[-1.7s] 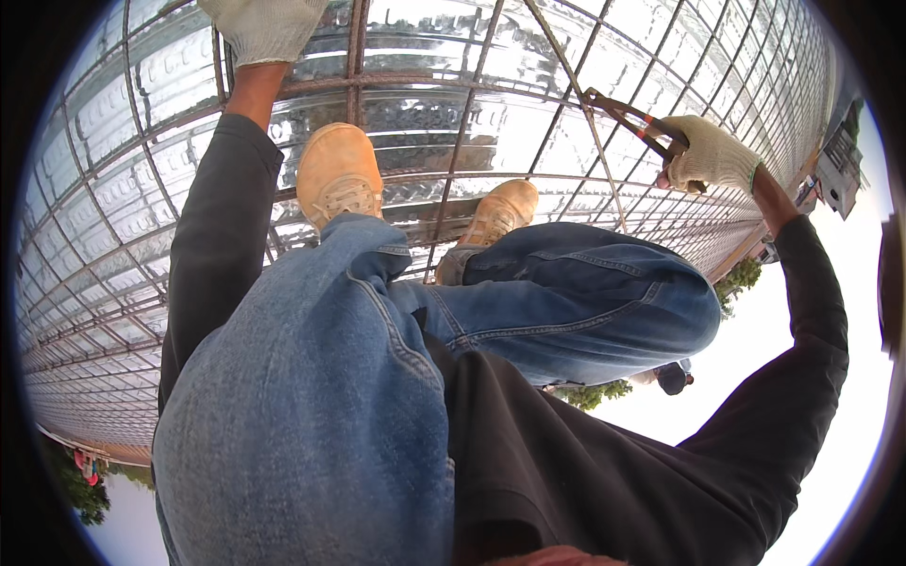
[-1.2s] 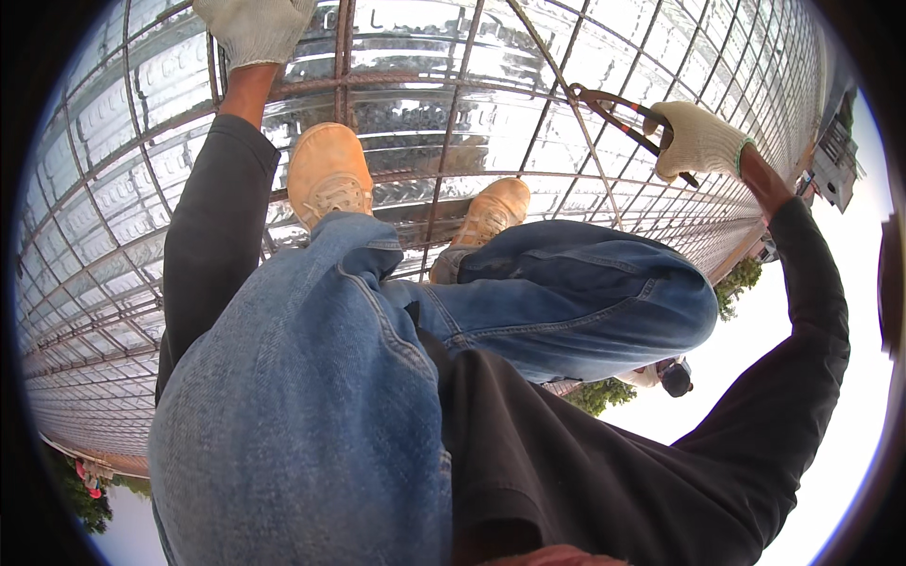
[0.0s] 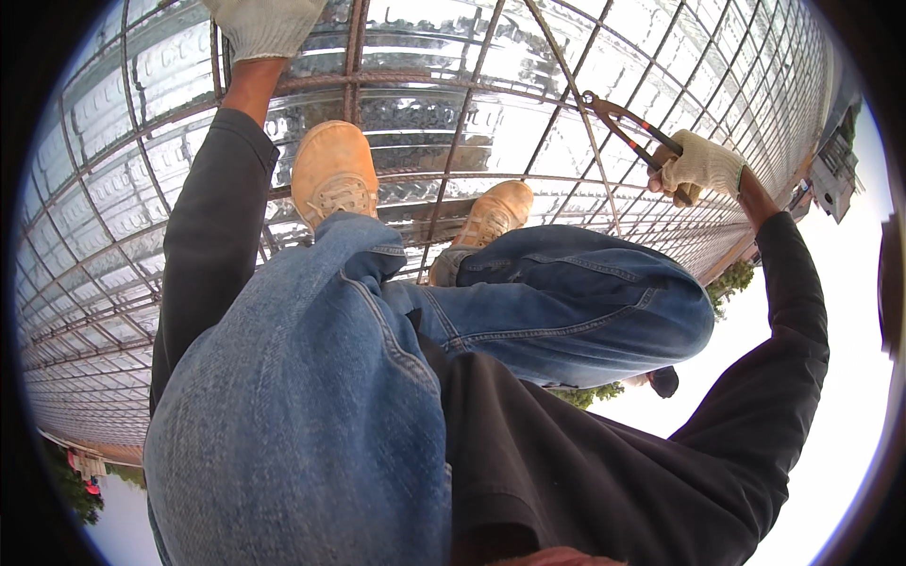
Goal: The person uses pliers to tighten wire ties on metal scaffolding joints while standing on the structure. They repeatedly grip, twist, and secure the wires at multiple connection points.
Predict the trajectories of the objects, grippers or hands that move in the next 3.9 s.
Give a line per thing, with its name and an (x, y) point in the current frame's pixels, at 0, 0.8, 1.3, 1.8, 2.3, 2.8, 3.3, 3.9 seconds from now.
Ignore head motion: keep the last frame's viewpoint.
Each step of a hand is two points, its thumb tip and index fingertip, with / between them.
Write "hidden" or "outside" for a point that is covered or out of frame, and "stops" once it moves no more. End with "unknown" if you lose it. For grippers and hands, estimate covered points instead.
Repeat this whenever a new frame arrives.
pliers with orange-banded black handles: (637, 136) (641, 126) (634, 123) (558, 146) (520, 160) (515, 152) (521, 148) (548, 157)
small bunch of tie wire pieces: hidden hidden hidden hidden (487, 98) (482, 96) (471, 87) (490, 85)
left hand: outside outside outside (479, 6)/outside (506, 119)/(486, 119) (505, 115)/(474, 107) (488, 101)/(461, 83) (509, 103)/(492, 96)
right hand: (661, 180)/(657, 177) (655, 146)/(661, 163) (639, 157)/(618, 157) (545, 182)/(532, 187) (508, 197)/(509, 148) (508, 189)/(513, 148) (515, 185)/(513, 163) (538, 202)/(524, 192)

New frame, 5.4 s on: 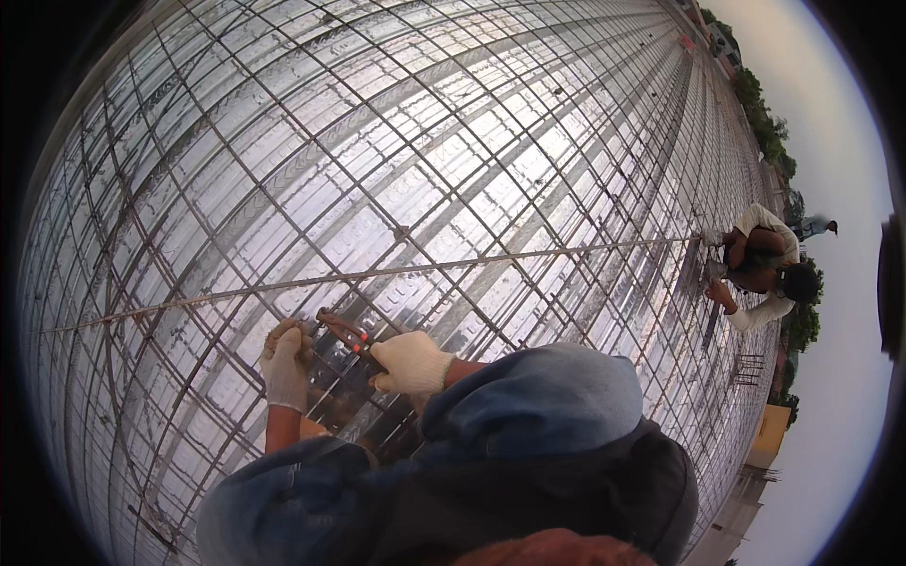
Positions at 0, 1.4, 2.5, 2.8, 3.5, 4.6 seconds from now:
left hand: (291, 332)/(289, 321) (250, 416)/(247, 404) (160, 417)/(160, 418) (160, 412)/(160, 411) (212, 403)/(209, 402) (273, 357)/(272, 344)
right hand: (381, 383)/(390, 364) (466, 89)/(473, 92) (441, 170)/(434, 158) (438, 164)/(437, 153) (427, 174)/(425, 162) (382, 204)/(362, 197)

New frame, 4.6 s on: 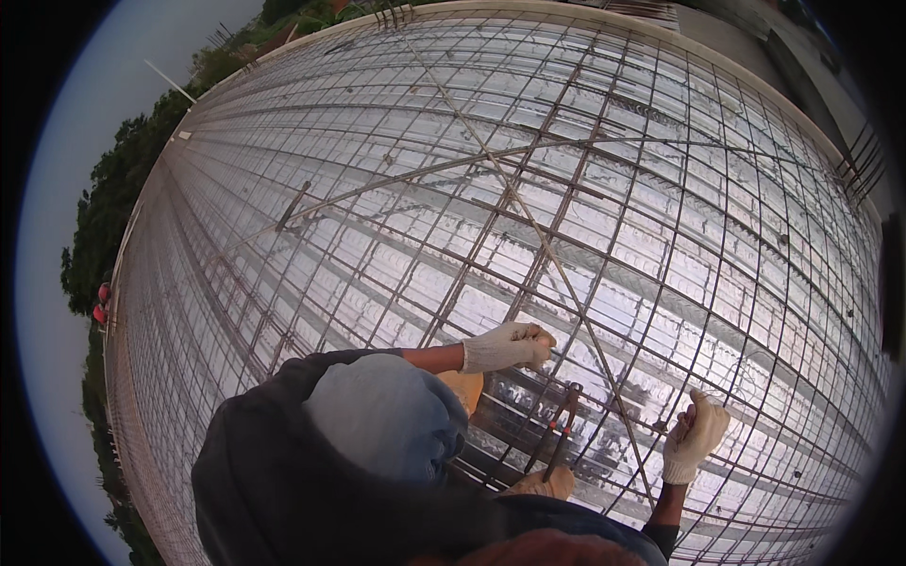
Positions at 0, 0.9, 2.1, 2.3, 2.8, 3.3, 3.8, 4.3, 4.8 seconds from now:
small bunch of tie wire pieces: hidden hidden hidden hidden hidden hidden (561, 357) (564, 325) hidden
left hand: (543, 355)/(548, 348) (565, 372)/(564, 367) (575, 394)/(576, 388) (569, 392)/(569, 386) (576, 393)/(579, 384) (563, 375)/(571, 374) (566, 348)/(569, 345) (580, 333)/(581, 324) (569, 328)/(571, 323)
right hand: (691, 407)/(695, 390) (748, 420)/(752, 415) (768, 440)/(770, 425) (695, 421)/(693, 411) (796, 418)/(807, 400) (568, 406)/(576, 387) (584, 435)/(583, 419) (606, 444)/(604, 431) (609, 455)/(603, 447)

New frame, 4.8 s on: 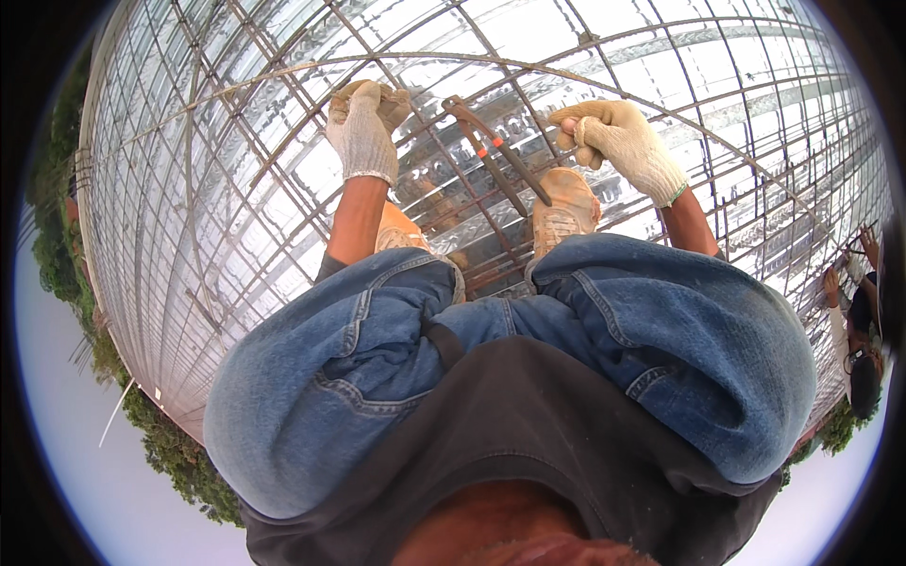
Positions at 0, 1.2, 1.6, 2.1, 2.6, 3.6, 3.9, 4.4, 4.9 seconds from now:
small bunch of tie wire pieces: hidden (386, 124) (420, 116) (410, 108) (443, 115) (487, 190) (482, 193) (443, 203) (485, 216)
left hand: (372, 86)/(368, 81) (357, 108)/(353, 99) (395, 106)/(402, 97) (421, 110)/(416, 92) (445, 124)/(451, 100) (479, 233)/(505, 207) (481, 236)/(497, 214) (443, 239)/(460, 217) (468, 248)/(492, 226)
right hand: (567, 123)/(555, 120) (483, 128)/(504, 84) (556, 68)/(522, 59) (564, 73)/(529, 65) (602, 59)/(556, 45) (604, 58)/(576, 89) (610, 58)/(590, 82) (725, 68)/(718, 64) (485, 115)/(488, 99)

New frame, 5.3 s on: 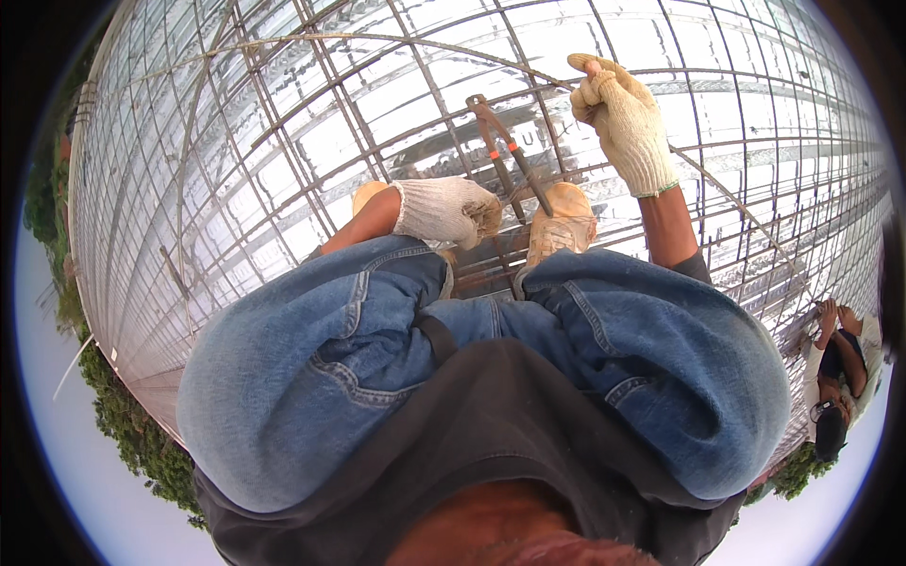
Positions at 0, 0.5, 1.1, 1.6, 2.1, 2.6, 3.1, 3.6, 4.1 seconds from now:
pliers with orange-banded black handles: (503, 150) (503, 150) (503, 150) (503, 150) (503, 150) (502, 146) (500, 185) (503, 186) (503, 194)
small bunch of tie wire pieces: (481, 212) (417, 116) (435, 131) (457, 139) (453, 134) (421, 114) (391, 97) (422, 112) (424, 119)
left hand: (467, 244)/(484, 232) (447, 142)/(452, 123) (459, 151)/(459, 127) (454, 110)/(467, 115) (452, 105)/(459, 110) (411, 88)/(413, 90) (414, 99)/(419, 101) (442, 121)/(444, 124) (445, 131)/(445, 133)
right hand: (588, 66)/(564, 64) (647, 72)/(668, 32) (502, 107)/(499, 105) (514, 109)/(497, 110) (517, 121)/(521, 97) (502, 192)/(522, 138) (515, 220)/(496, 193) (517, 199)/(498, 192) (512, 198)/(494, 203)

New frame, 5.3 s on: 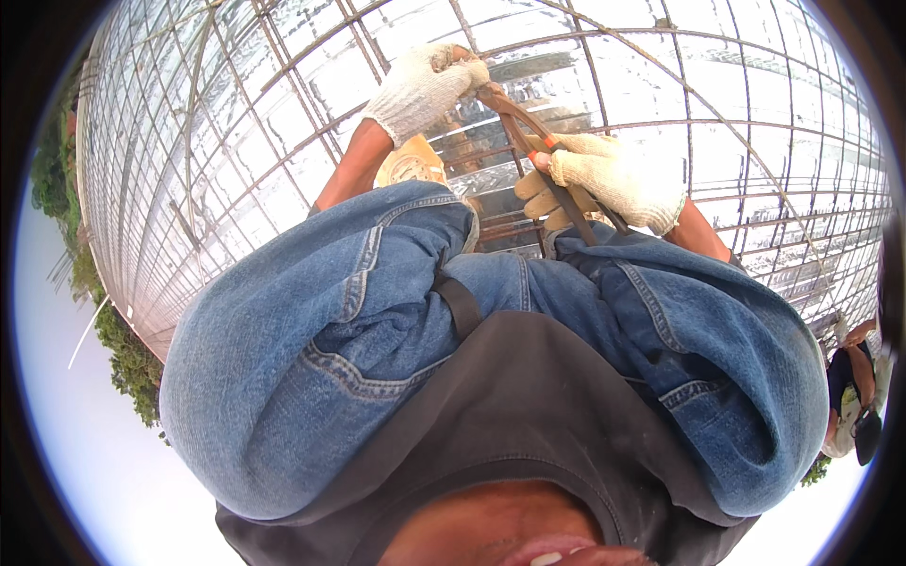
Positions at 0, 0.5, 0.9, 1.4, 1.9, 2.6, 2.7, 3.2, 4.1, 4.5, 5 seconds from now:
small bunch of tie wire pieces: (456, 59) (459, 60) (450, 58) (450, 59) (453, 68) (454, 61) (438, 56) (432, 49) (446, 57) (449, 57) (440, 53)
left hand: (480, 74)/(478, 74) (483, 74)/(483, 73) (472, 71)/(472, 65) (478, 75)/(473, 71) (476, 84)/(481, 78) (479, 79)/(482, 75) (472, 72)/(476, 68) (464, 59)/(465, 63) (474, 71)/(472, 68) stops
right hand: (540, 155)/(535, 161) (533, 178)/(538, 182) (534, 163)/(529, 171) (540, 171)/(530, 151) (546, 154)/(536, 153) (534, 177)/(543, 199) (534, 173)/(535, 193) (529, 176)/(527, 127) (540, 162)/(529, 150) stops

